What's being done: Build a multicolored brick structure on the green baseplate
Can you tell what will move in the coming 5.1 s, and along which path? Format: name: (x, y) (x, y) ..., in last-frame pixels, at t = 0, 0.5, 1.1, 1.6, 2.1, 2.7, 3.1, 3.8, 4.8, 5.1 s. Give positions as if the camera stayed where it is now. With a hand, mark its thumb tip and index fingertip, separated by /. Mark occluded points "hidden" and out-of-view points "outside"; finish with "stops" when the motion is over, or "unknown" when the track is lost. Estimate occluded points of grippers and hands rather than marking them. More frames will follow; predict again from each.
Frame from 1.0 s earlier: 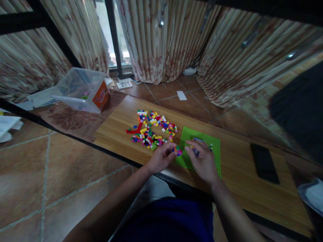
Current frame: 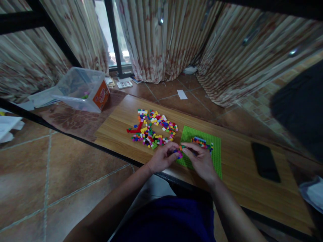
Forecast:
small orange brick: (180, 149) (178, 151) (178, 152) (179, 152) (179, 152) (178, 151) (179, 152) (194, 141) stops
left hand: (181, 155)/(180, 151) (181, 154)/(180, 157) (180, 154)/(178, 160) (181, 154)/(178, 159) (180, 154)/(178, 159) (180, 153)/(179, 157) stops
right hand: (182, 149)/(180, 145) (181, 151)/(178, 147) (198, 147)/(193, 144) (198, 144)/(195, 144) (201, 146)/(196, 143) (200, 148)/(197, 142) (182, 156)/(176, 149) (196, 143)/(194, 141) (198, 145)/(194, 142) (198, 145)/(194, 143)

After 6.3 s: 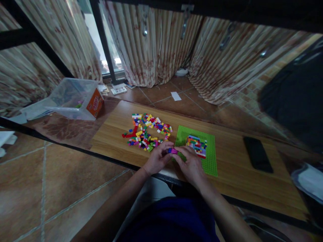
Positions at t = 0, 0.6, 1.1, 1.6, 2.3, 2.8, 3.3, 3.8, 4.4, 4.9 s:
magenta brick: (174, 151) (175, 153) (173, 146) (168, 137) hidden hidden hidden hidden hidden hidden
small dark blue brick: (170, 151) (171, 153) (166, 148) (146, 134) hidden hidden hidden hidden hidden hidden
blue square brick: hidden hidden hidden hidden (148, 130) (148, 129) (183, 155) (211, 159) (198, 146) (200, 147)
left hand: (176, 156)/(174, 146) (175, 156)/(176, 153) (169, 150)/(171, 146) (147, 137)/(151, 131) (145, 142)/(146, 137) (143, 141)/(146, 138) (144, 141)/(145, 137) (149, 145)/(151, 142) (185, 151)/(190, 144) (192, 154)/(197, 145)
right hand: (174, 154)/(173, 150) (175, 155)/(174, 154) (173, 147)/(171, 144) (169, 140)/(166, 134) (154, 133)/(152, 134) (147, 131)/(146, 131) (186, 159)/(181, 154) (211, 163)/(210, 158) (197, 148)/(198, 147) (201, 151)/(200, 147)

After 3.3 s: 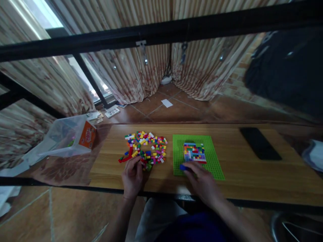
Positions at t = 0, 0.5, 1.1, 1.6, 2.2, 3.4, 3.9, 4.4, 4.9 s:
blue square brick: (183, 167) (213, 164) (195, 153) (197, 155) (197, 156) stops
yellow brick: hidden hidden hidden hidden hidden hidden hidden (145, 147) (167, 159)
white brick: hidden hidden hidden hidden hidden hidden hidden (142, 148) (159, 158)
left hand: (140, 162)/(141, 158) (147, 166)/(148, 162) (185, 161)/(188, 153) (192, 163)/(195, 152) (191, 165)/(196, 153) (124, 146)/(123, 136) (130, 144)/(136, 139) (148, 151)/(150, 146) (160, 160)/(163, 160)
right hand: (186, 171)/(181, 167) (214, 168)/(212, 162) (196, 156)/(197, 153) (201, 158)/(198, 153) (204, 161)/(196, 155) unknown

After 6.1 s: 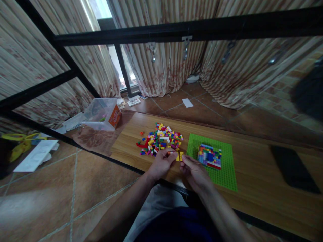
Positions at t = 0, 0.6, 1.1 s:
yellow brick: (180, 156) (174, 147) (176, 146)
left hand: (180, 152)/(176, 159) (173, 146)/(173, 154) (167, 143)/(169, 148)
right hand: (181, 156)/(181, 156) (175, 147)/(172, 148) (177, 148)/(174, 146)

